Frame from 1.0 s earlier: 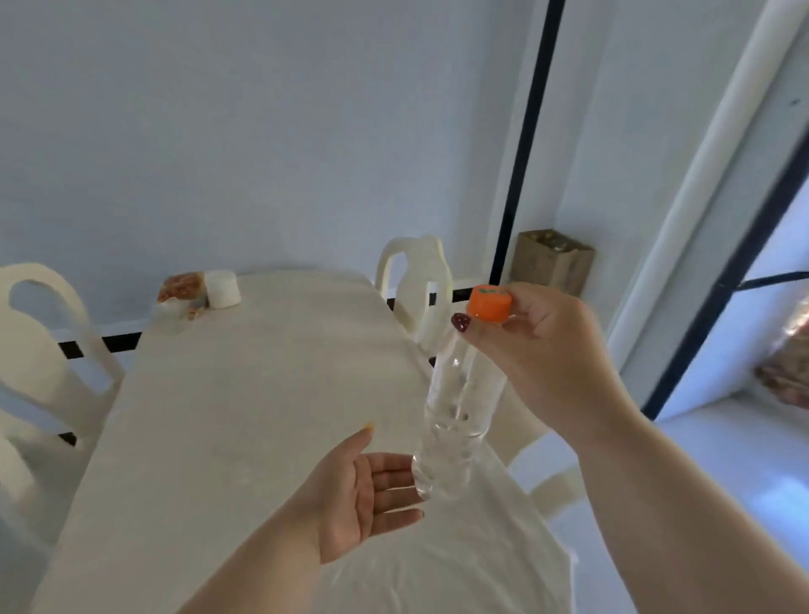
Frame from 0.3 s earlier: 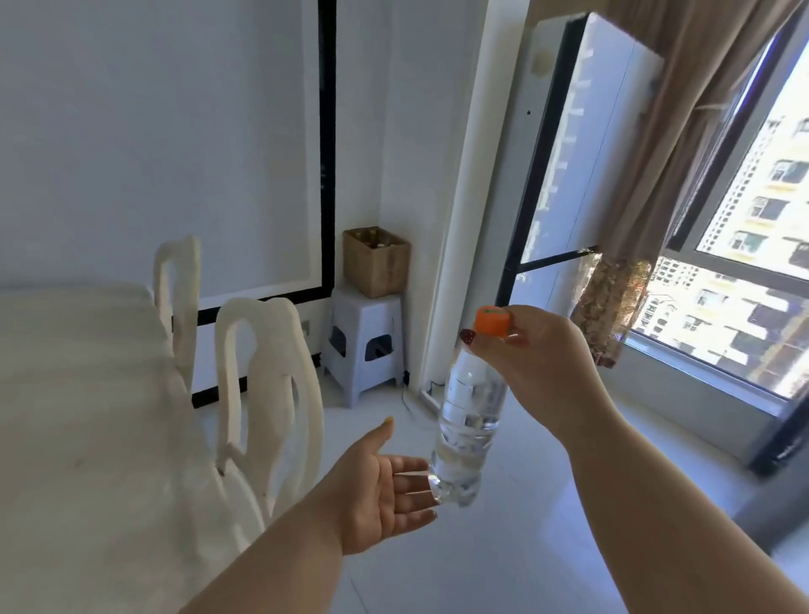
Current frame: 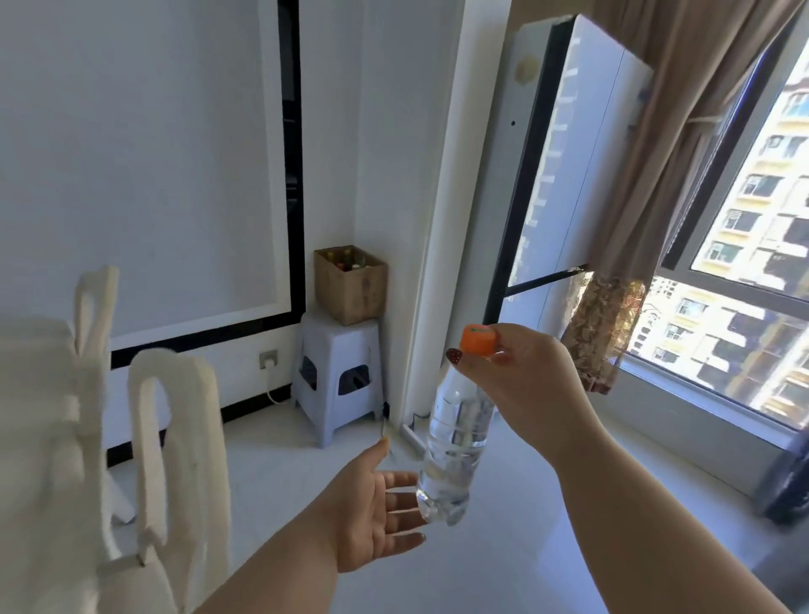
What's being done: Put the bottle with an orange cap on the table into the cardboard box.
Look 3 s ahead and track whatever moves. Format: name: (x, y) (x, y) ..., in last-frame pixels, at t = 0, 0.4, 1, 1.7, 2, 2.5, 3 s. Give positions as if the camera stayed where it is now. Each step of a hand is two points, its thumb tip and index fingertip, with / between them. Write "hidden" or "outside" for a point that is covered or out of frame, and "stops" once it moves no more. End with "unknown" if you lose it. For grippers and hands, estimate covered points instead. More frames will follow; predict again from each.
clear plastic bottle with orange cap: (458, 425) (453, 295) (402, 218) (356, 213) (352, 234) (352, 266) (353, 270)
left hand: (388, 441)/(421, 487) (405, 325)/(426, 353) (369, 244)/(385, 260) (332, 218)/(341, 228) (332, 226)/(341, 241) (328, 243)/(338, 250) (327, 245)/(335, 254)
right hand: (454, 350)/(470, 363) (451, 254)/(460, 261) (398, 195)/(403, 200) (355, 201)/(356, 204) (348, 225)/(349, 227) (349, 264)/(351, 263) (352, 268)/(352, 265)

